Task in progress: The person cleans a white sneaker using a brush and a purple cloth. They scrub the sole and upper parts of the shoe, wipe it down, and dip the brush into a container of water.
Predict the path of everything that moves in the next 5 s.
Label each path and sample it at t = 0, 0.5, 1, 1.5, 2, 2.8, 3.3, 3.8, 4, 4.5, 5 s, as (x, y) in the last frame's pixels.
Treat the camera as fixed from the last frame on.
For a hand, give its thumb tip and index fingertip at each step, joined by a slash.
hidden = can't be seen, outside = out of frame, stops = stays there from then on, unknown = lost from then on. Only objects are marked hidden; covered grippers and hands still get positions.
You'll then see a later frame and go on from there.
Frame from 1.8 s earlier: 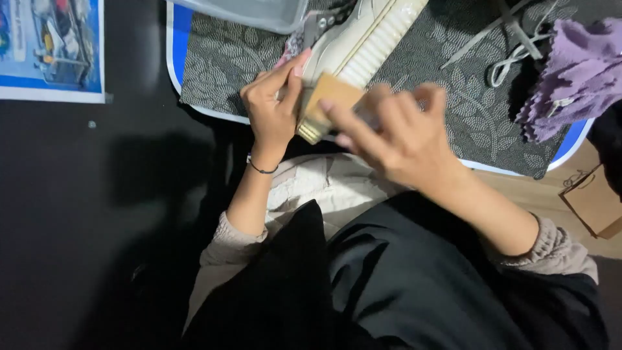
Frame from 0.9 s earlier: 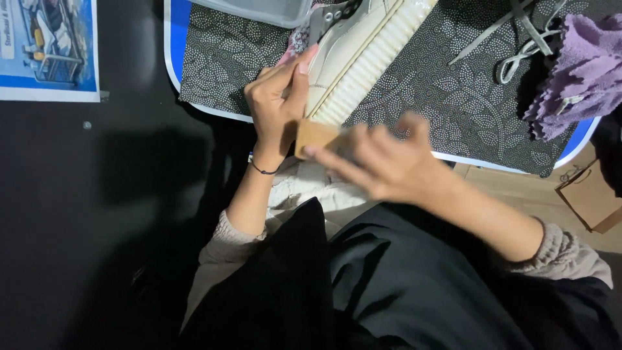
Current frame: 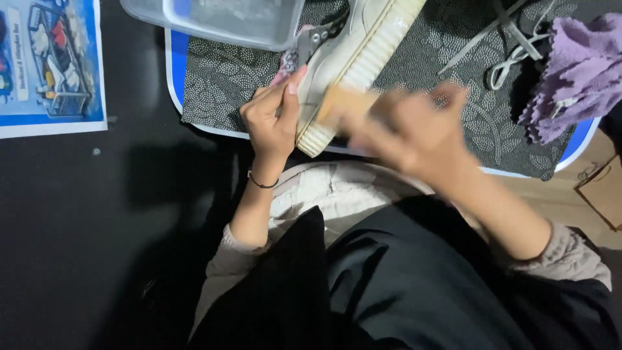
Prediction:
white sneaker: (356, 54) (352, 57) (356, 50) (354, 49) (357, 50) (358, 47) (357, 44) stops
wooden scrub brush: (356, 111) (407, 44) (371, 102) (410, 47) outside outside outside (377, 86) (383, 84) (345, 140) (376, 90)
right hand: (348, 140)/(347, 118) (384, 75)/(399, 37) (360, 132)/(354, 106) (400, 78)/(399, 41) outside/(472, 9) outside/(474, 7) (430, 22)/outside (364, 114)/(369, 84) (370, 103)/(372, 79) (344, 157)/(336, 134) (363, 119)/(361, 91)

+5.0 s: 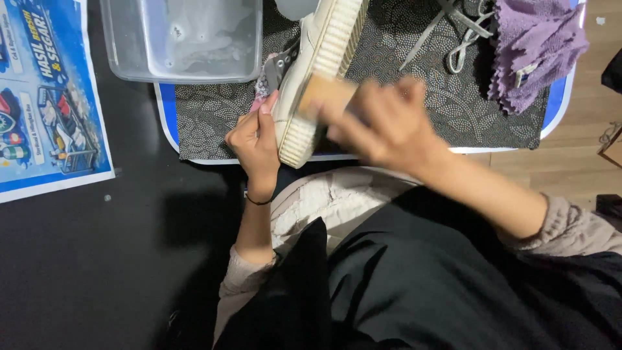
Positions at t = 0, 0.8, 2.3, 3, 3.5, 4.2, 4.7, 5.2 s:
wooden scrub brush: (336, 101) (318, 148) (397, 92) stops
purple cloth: (535, 51) (535, 51) (535, 51) (528, 62) (534, 18) outside (321, 103) (294, 189)
right hand: (330, 129)/(321, 105) (319, 162)/(305, 143) (596, 88)/(616, 43) (503, 70)/(548, 73) (514, 25)/outside (371, 12)/(358, 9) (313, 130)/(320, 128) (299, 205)/(300, 203)

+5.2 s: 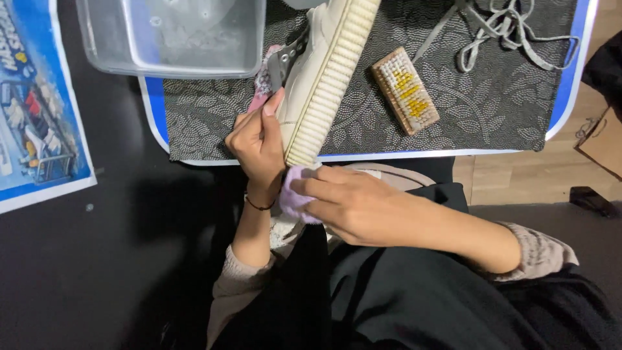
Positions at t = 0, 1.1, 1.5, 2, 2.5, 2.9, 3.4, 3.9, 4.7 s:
purple cloth: (299, 194) (342, 106) (322, 111) (318, 126) (304, 153) (349, 97) (362, 53) (415, 30) outside
left hand: (267, 106)/(281, 91) (262, 107)/(281, 112) (264, 104)/(281, 90) (263, 106)/(278, 93) (261, 104)/(279, 92) (264, 103)/(279, 89) (263, 105)/(281, 102) (264, 104)/(278, 88) (266, 104)/(281, 90)
right hand: (306, 212)/(305, 208) (339, 131)/(345, 128) (320, 144)/(314, 137) (302, 164)/(310, 160) (292, 189)/(282, 173) (345, 130)/(344, 114) (369, 93)/(341, 55) (409, 59)/(408, 35) outside

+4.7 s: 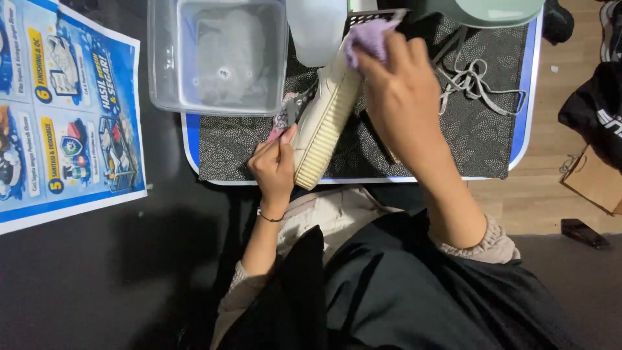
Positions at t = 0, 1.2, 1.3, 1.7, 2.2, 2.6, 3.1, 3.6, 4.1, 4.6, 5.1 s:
purple cloth: (369, 41) (383, 23) (385, 22) (444, 90) (497, 102) (510, 102) (508, 104) (364, 121) (340, 139) (338, 170) (336, 139)
left hand: (281, 139)/(294, 128) (279, 139)/(291, 127) (279, 139)/(289, 126) (285, 138)/(287, 144) (304, 144)/(277, 161) (308, 122)/(290, 145) (294, 117)/(304, 109) (291, 117)/(299, 111) (299, 106)/(298, 117) (294, 110)/(285, 127) (295, 110)/(288, 128)
right hand: (371, 64)/(357, 45) (392, 45)/(388, 42) (393, 51)/(391, 46) (466, 99)/(456, 89) (505, 115)/(516, 99) (514, 112)/(532, 101) (483, 108)/(559, 89) (386, 131)/(379, 111) (360, 159)/(344, 152) (347, 175)/(336, 181) (352, 140)/(344, 124)

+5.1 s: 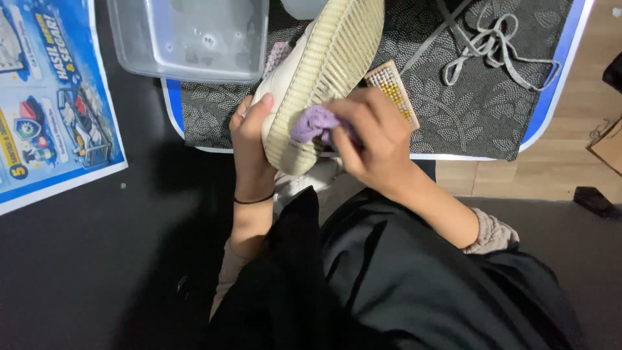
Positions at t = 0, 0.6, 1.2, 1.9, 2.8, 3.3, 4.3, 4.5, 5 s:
white sneaker: (319, 76) (317, 87) (327, 81) (330, 92) (333, 167) (286, 133) (290, 155) (292, 155) (295, 151)
wooden scrub brush: (392, 89) (392, 89) (392, 89) (392, 89) (447, 118) (472, 125) (362, 97) (360, 87) (346, 84)
purple cloth: (317, 124) (390, 34) (380, 41) (526, 79) (491, 93) stops
left hand: (273, 86)/(268, 105) (279, 104)/(261, 126) (289, 105)/(260, 130) (304, 152)/(268, 148) (364, 231)/(312, 174) (342, 152)/(318, 122) (360, 165)/(374, 159) (364, 162)/(375, 162) (364, 156)/(370, 162)
right hand: (334, 127)/(327, 105) (409, 28)/outside (379, 84)/(386, 35) (481, 101)/(520, 96) (448, 122)/(473, 104) (491, 104)/(461, 75) (353, 110)/(344, 87) (358, 95)/(345, 69) (341, 88)/(331, 68)

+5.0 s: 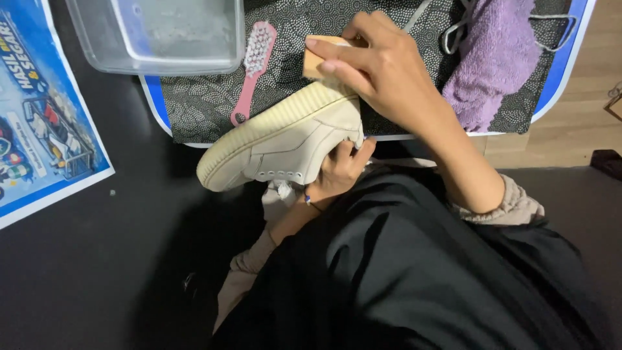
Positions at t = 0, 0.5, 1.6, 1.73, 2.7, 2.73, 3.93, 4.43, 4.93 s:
white sneaker: (284, 138) (280, 140) (272, 137) (272, 137) (273, 130) (273, 132) (262, 132) (252, 124) (249, 112)
wooden scrub brush: (328, 58) (318, 72) (302, 60) (320, 65) (338, 53) (332, 71) (327, 54) (332, 74) (330, 62)
left hand: (359, 137)/(366, 143) (351, 137)/(363, 144) (354, 130)/(359, 136) (350, 135)/(359, 141) (337, 142)/(367, 115) (338, 143)/(365, 120) (321, 155)/(328, 147) (318, 138)/(329, 136) (294, 139)/(276, 120)
right hand: (326, 64)/(313, 42) (310, 103)/(301, 72) (283, 83)/(289, 49) (301, 82)/(306, 59) (330, 72)/(332, 39) (328, 79)/(326, 48) (346, 60)/(319, 28) (350, 68)/(329, 34) (351, 74)/(343, 21)

